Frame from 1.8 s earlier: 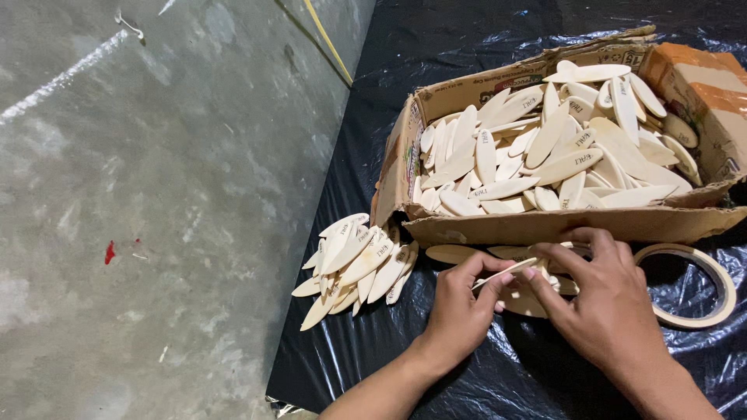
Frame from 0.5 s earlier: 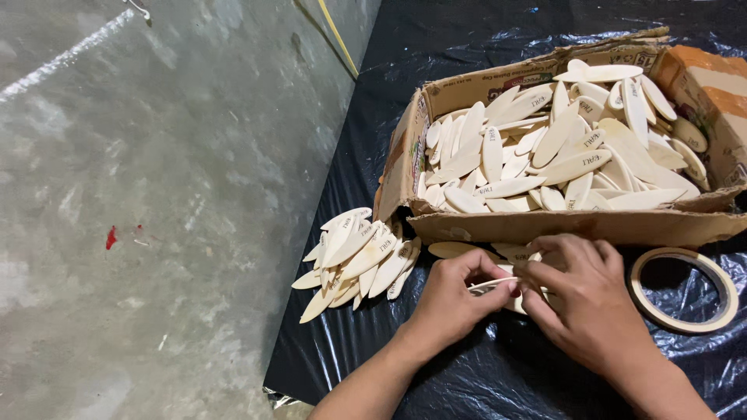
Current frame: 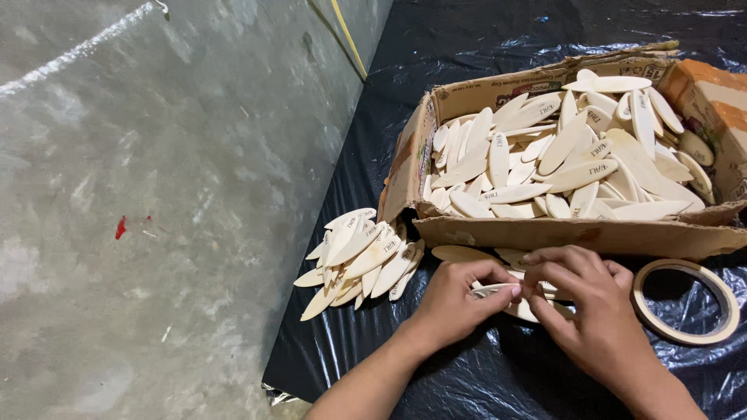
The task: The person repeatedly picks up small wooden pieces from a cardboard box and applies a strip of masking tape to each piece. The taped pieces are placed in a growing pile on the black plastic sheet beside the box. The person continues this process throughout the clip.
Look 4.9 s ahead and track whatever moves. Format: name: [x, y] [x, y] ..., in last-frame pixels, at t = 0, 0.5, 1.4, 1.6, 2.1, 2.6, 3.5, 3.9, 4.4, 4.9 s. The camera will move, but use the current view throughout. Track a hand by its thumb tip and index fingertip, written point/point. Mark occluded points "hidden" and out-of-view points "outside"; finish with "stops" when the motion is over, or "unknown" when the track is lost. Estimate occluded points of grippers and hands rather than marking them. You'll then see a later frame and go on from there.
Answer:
masking tape roll: [560, 292] [555, 280] [604, 281] [610, 279] [588, 291] [560, 308] [538, 298] [566, 299] [568, 322] [574, 325]
surfboard-shaped wooden piece: [496, 288] [495, 305] [353, 230] [352, 231] stops
surfboard-shaped wooden piece: hidden hidden [529, 282] [529, 282] [523, 283] [482, 269] [481, 273] [483, 276] [502, 279] [511, 294]
left hand: [517, 289]/[515, 289] [516, 287]/[502, 297] [370, 222]/[357, 215] [381, 215]/[371, 208] [491, 289]/[496, 279] [476, 264]/[459, 261] [514, 274]/[508, 276] [518, 280]/[510, 284] [519, 278]/[518, 275] [517, 277]/[510, 273]
right hand: [526, 297]/[523, 290] [520, 301]/[517, 287] [568, 277]/[579, 282] [576, 274]/[584, 280] [565, 278]/[570, 281] [558, 275]/[555, 281] [514, 316]/[535, 267] [541, 300]/[539, 266] [548, 286]/[547, 297] [555, 275]/[555, 295]

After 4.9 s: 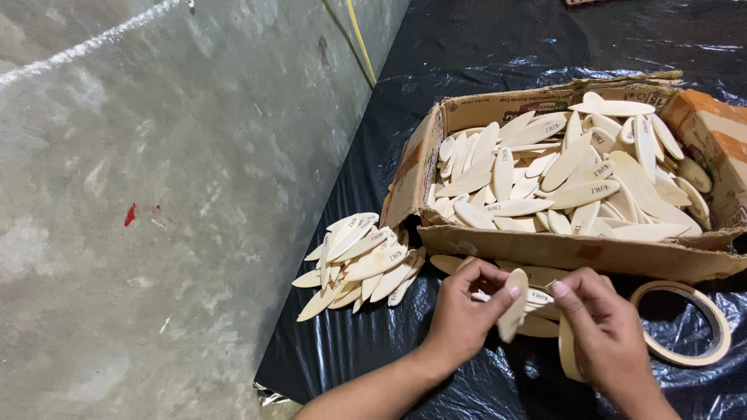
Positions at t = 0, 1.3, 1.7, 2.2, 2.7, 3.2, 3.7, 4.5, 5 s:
masking tape roll: [572, 338] [555, 330] [555, 341] [557, 341] [556, 338] [564, 332] [564, 335] [567, 321] [572, 325]
surfboard-shaped wooden piece: [512, 304] [513, 291] [513, 287] [520, 291] [520, 293] [516, 283] [518, 287] [514, 290] [520, 290]
left hand: [519, 289]/[512, 284] [515, 289]/[507, 295] [507, 284]/[509, 289] [508, 290]/[511, 295] [534, 311]/[508, 293] [503, 286]/[491, 289] [506, 290]/[492, 292] [512, 289]/[489, 291] [513, 292]/[489, 297]
right hand: [555, 289]/[555, 308] [519, 301]/[544, 303] [525, 303]/[541, 306] [532, 298]/[546, 286] [535, 304]/[539, 291] [537, 301]/[538, 269] [538, 295]/[534, 278] [523, 302]/[553, 291] [540, 296]/[551, 285]

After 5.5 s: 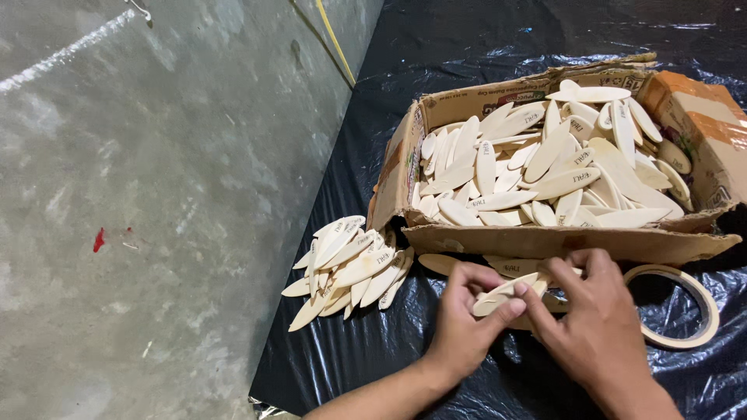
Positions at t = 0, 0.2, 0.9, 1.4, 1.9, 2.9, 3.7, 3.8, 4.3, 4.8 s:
masking tape roll: [563, 301] [562, 300] [567, 308] [562, 306] [564, 302] [572, 286] [555, 299] [554, 305] stops
surfboard-shaped wooden piece: [507, 294] [505, 292] [505, 291] [503, 291] [503, 293] [504, 295] [505, 309] stops
left hand: [520, 304]/[494, 282] [511, 292]/[503, 291] [508, 293]/[504, 296] [506, 294]/[498, 296] [502, 296]/[499, 295] [518, 298]/[515, 287] [516, 314]/[512, 309] [527, 316]/[517, 312] [528, 309]/[521, 307] [527, 305]/[519, 311]
right hand: [521, 292]/[545, 276] [522, 292]/[546, 277] [533, 291]/[533, 274] [531, 291]/[532, 275] [530, 290]/[535, 273] [535, 294]/[546, 254] [530, 320]/[525, 274] [529, 323]/[516, 282] [531, 315]/[526, 285] [534, 313]/[530, 299]

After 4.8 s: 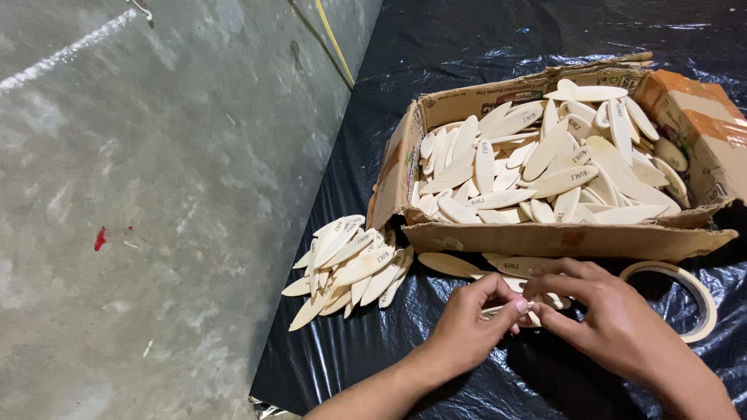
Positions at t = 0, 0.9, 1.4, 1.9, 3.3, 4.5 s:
masking tape roll: [552, 306] [538, 304] [541, 300] [527, 304] [517, 302] [568, 310]
surfboard-shaped wooden piece: [502, 309] [487, 299] [483, 298] [482, 311] [472, 293] [486, 295]
left hand: [527, 302]/[519, 308] [511, 293]/[504, 295] [508, 289]/[498, 292] [487, 270]/[481, 275] [497, 276]/[495, 270] [492, 277]/[497, 253]
right hand: [533, 310]/[529, 297] [516, 301]/[503, 278] [516, 293]/[513, 290] [508, 298]/[508, 299] [498, 306]/[497, 269] [553, 267]/[554, 271]

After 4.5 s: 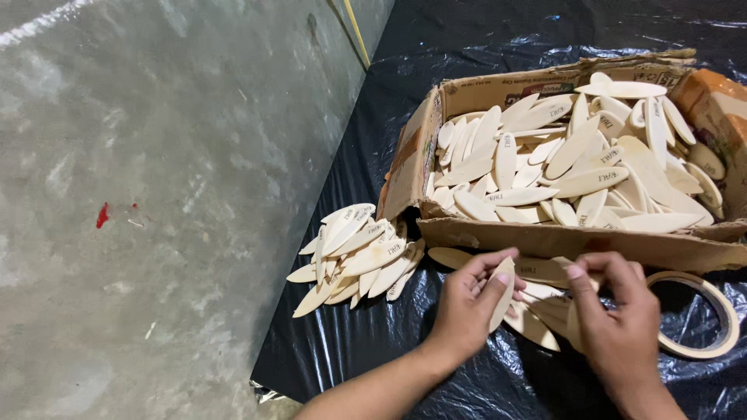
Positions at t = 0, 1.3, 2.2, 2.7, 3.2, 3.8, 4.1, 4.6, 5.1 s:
masking tape roll: [586, 315] [560, 326] [553, 312] [556, 314] [556, 320] [557, 323] [556, 321] [562, 302] [577, 291]
surfboard-shaped wooden piece: [501, 294] [518, 290] [512, 280] [510, 284] [515, 277] [515, 280] [511, 282] [507, 282] [512, 273]
left hand: [509, 276]/[515, 252] [523, 286]/[525, 276] [516, 280]/[517, 278] [523, 285]/[519, 279] [508, 278]/[506, 275] [509, 281]/[505, 279] [509, 282]/[505, 280] [517, 284]/[498, 283] [509, 279]/[490, 282]
right hand: [573, 270]/[573, 274] [531, 281]/[532, 292] [528, 285]/[543, 298] [524, 294]/[551, 299] [539, 290]/[563, 278] [538, 290]/[544, 273] [536, 288]/[544, 281] [518, 297]/[552, 285] [540, 281]/[549, 254]

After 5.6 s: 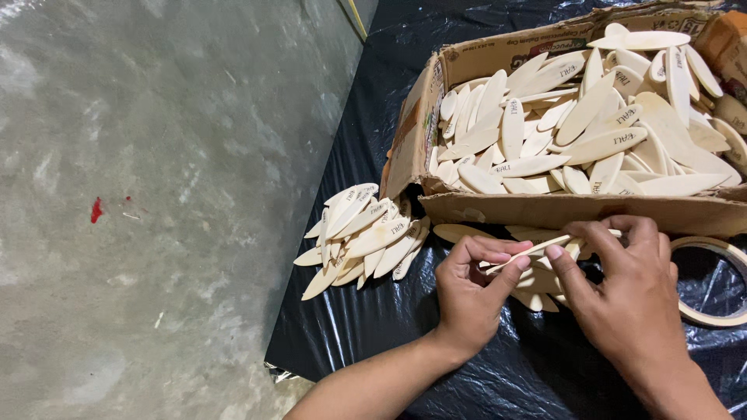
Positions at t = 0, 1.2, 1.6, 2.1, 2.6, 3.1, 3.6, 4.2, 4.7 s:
masking tape roll: [598, 264] [606, 264] [603, 263] [593, 262] [582, 270] [589, 263] [583, 266] [575, 267] [571, 268]
surfboard-shaped wooden piece: [528, 252] [524, 261] [523, 263] [523, 268] [515, 266] [519, 266] [513, 272] [500, 273] [499, 273]
left hand: [524, 260]/[504, 264] [529, 264]/[526, 259] [528, 265]/[529, 260] [539, 276]/[527, 265] [533, 265]/[532, 262] [534, 269]/[536, 264] [532, 274]/[528, 268] [524, 274]/[513, 275] [525, 278]/[514, 279]
right hand: [553, 254]/[568, 229] [559, 262]/[571, 230] [558, 263]/[564, 242] [549, 266]/[566, 246] [549, 284]/[557, 247] [557, 274]/[557, 247] [544, 290]/[550, 271] [528, 279]/[527, 265] [532, 284]/[528, 266]

